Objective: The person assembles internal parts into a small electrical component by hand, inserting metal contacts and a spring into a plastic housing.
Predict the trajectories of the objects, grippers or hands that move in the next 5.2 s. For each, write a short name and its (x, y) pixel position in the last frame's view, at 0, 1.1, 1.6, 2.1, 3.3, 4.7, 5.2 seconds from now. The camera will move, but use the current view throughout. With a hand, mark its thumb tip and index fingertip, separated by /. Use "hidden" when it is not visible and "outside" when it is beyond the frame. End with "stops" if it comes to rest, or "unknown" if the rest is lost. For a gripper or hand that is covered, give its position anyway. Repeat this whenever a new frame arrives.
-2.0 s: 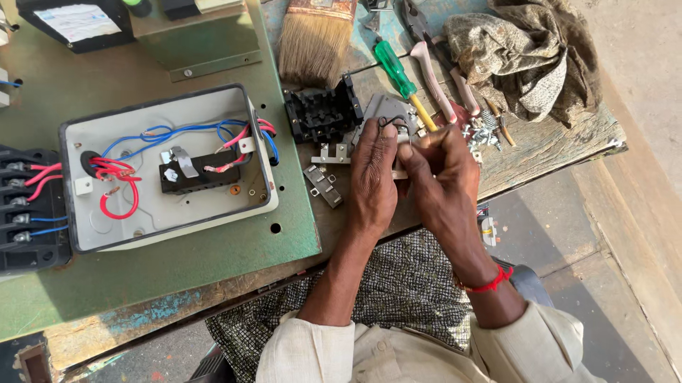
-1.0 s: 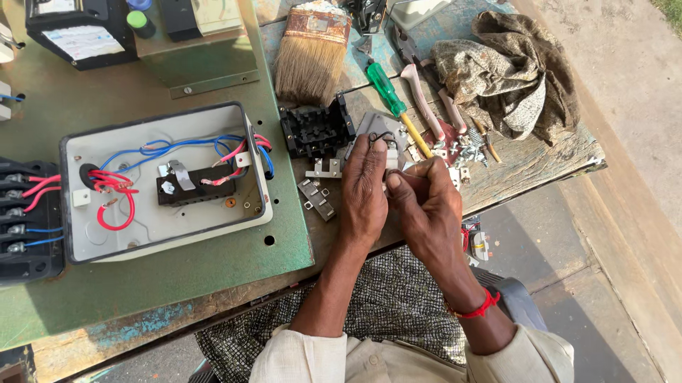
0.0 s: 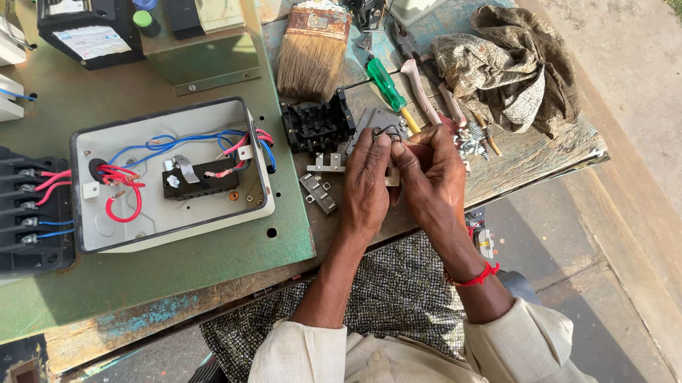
white plastic coil housing with black wires: (391, 163) (395, 166) (391, 169) (394, 154) (394, 149) (383, 156) (401, 148)
left hand: (381, 153)/(389, 150) (386, 150)/(376, 136) (383, 143)/(381, 130) (389, 145)/(382, 123) (389, 148)/(385, 122) (362, 134)/(390, 126) (387, 141)/(404, 120)
right hand: (397, 146)/(409, 148) (402, 148)/(414, 152) (400, 151)/(416, 157) (393, 169)/(405, 172) (393, 166)/(409, 172) (422, 160)/(428, 164) (425, 156)/(429, 157)

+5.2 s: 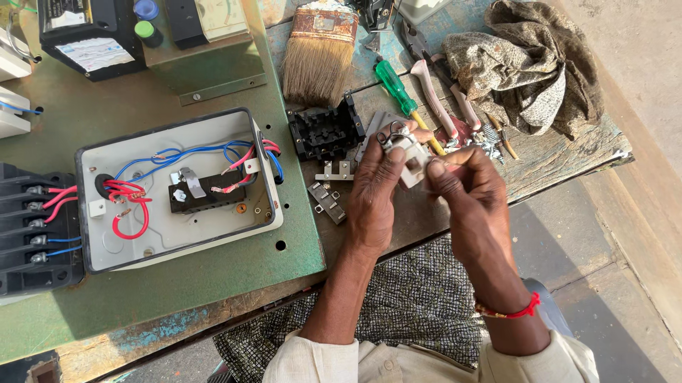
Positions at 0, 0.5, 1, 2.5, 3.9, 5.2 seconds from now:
white plastic coil housing with black wires: (409, 157) (404, 165) (405, 166) (397, 165) (389, 154) (393, 187)
small piece of red sandpaper: (441, 162) (453, 152) (448, 165) (446, 174) (416, 161) (431, 160)
left hand: (395, 152)/(411, 128) (388, 149)/(392, 141) (390, 151)/(390, 145) (379, 148)/(383, 144) (384, 160)/(391, 141) (381, 166)/(395, 148)
right hand: (434, 164)/(438, 165) (455, 154)/(459, 161) (435, 157)/(440, 161) (432, 174)/(440, 177) (390, 162)/(416, 165) (433, 165)/(436, 157)

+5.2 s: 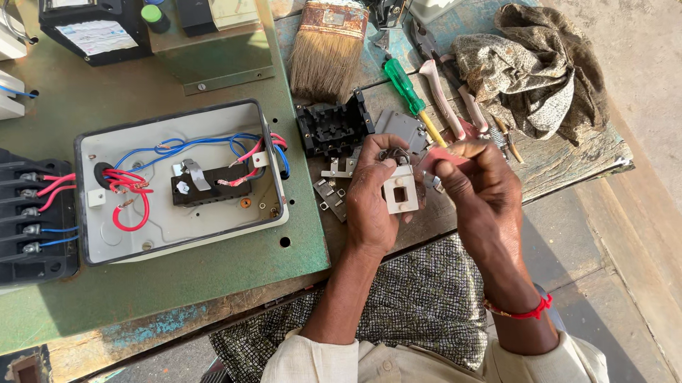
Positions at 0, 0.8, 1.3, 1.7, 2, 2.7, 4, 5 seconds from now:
small piece of red sandpaper: (438, 161) (408, 186) (410, 183) (410, 184) (410, 183) (409, 184) (423, 179) (454, 185)
right hand: (441, 166)/(444, 158) (404, 193)/(405, 180) (421, 189)/(415, 177) (419, 186)/(414, 175) (422, 184)/(412, 175) (420, 183)/(412, 176) (419, 179)/(424, 168) (443, 184)/(452, 180)

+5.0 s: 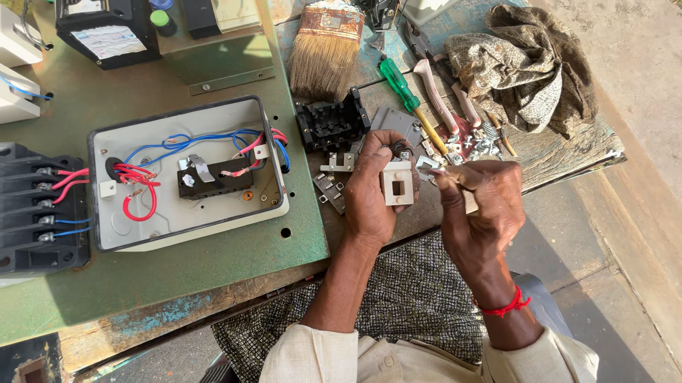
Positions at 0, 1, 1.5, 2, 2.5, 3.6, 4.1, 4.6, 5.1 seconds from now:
white plastic coil housing with black wires: (397, 182) (404, 206) (409, 210) (396, 223) (400, 216) (394, 224) (399, 229) stops
small piece of red sandpaper: (450, 179) (434, 223) (438, 209) (433, 216) (427, 209) (424, 214) (428, 215) (425, 194) (433, 197)
left hand: (383, 154)/(401, 143) (397, 181)/(404, 161) (394, 201)/(392, 166) (395, 193)/(388, 175) (379, 190)/(382, 180) (377, 230)/(364, 198) (386, 234)/(374, 200) (386, 233)/(376, 201) (391, 231)/(378, 203)
right hand: (439, 178)/(448, 174) (438, 231)/(426, 224) (449, 214)/(432, 205) (441, 214)/(433, 225) (425, 213)/(432, 219) (410, 215)/(425, 240) (418, 222)/(429, 224) (423, 199)/(438, 216) (430, 200)/(436, 216)

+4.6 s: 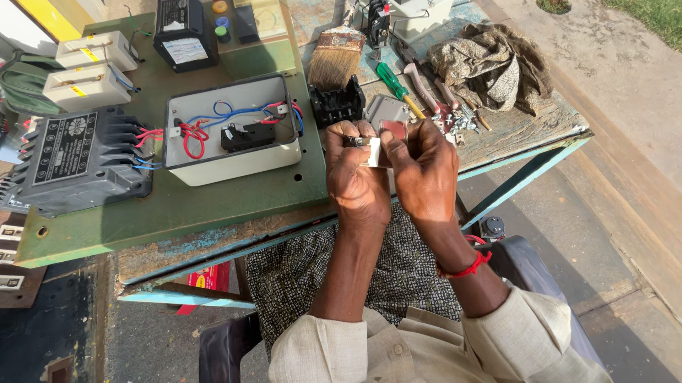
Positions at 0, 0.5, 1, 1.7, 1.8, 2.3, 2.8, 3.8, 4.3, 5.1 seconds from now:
small piece of red sandpaper: (392, 134) (396, 133) (397, 138) (398, 155) (403, 139) (400, 141) (400, 149) (399, 137) (402, 138) (395, 140)
left hand: (359, 152)/(353, 133) (364, 153)/(356, 137) (358, 149)/(349, 135) (355, 148)/(344, 135) (357, 149)/(348, 136) (356, 153)/(348, 139) (357, 150)/(346, 136) (359, 152)/(348, 138) (363, 154)/(356, 140) (355, 144)/(363, 143)
right hand: (390, 136)/(404, 153) (393, 132)/(402, 150) (392, 137)/(405, 153) (390, 152)/(400, 159) (398, 139)/(406, 148) (394, 139)/(406, 148) (392, 145)/(402, 158) (389, 141)/(406, 153) (391, 140)/(405, 148) (385, 143)/(399, 147)

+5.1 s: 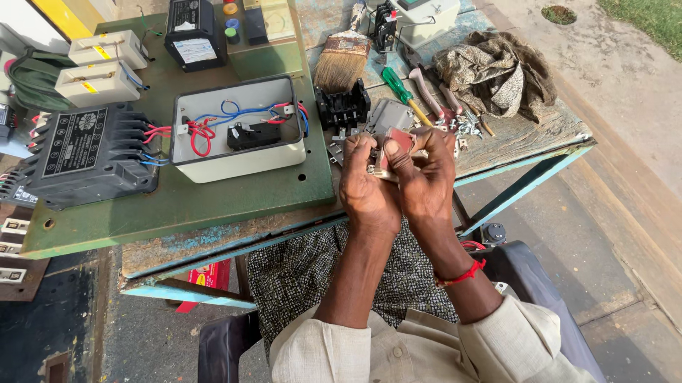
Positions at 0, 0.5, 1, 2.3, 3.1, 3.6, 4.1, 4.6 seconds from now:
white plastic coil housing with black wires: (378, 165) (377, 166) (370, 164) (387, 179) (381, 176) stops
small piece of red sandpaper: (399, 144) (396, 151) (390, 167) (431, 151) (407, 172) stops
left hand: (360, 146)/(368, 145) (348, 145)/(368, 151) (344, 140)/(365, 149) (343, 146)/(361, 155) (364, 145)/(366, 149) (380, 150)/(369, 151) stops
right hand: (389, 146)/(402, 150) (390, 151)/(397, 146) (380, 166)/(388, 165) (421, 150)/(425, 150) (398, 166)/(413, 176) (397, 164)/(406, 181) (398, 162)/(411, 166) (401, 163)/(405, 172)

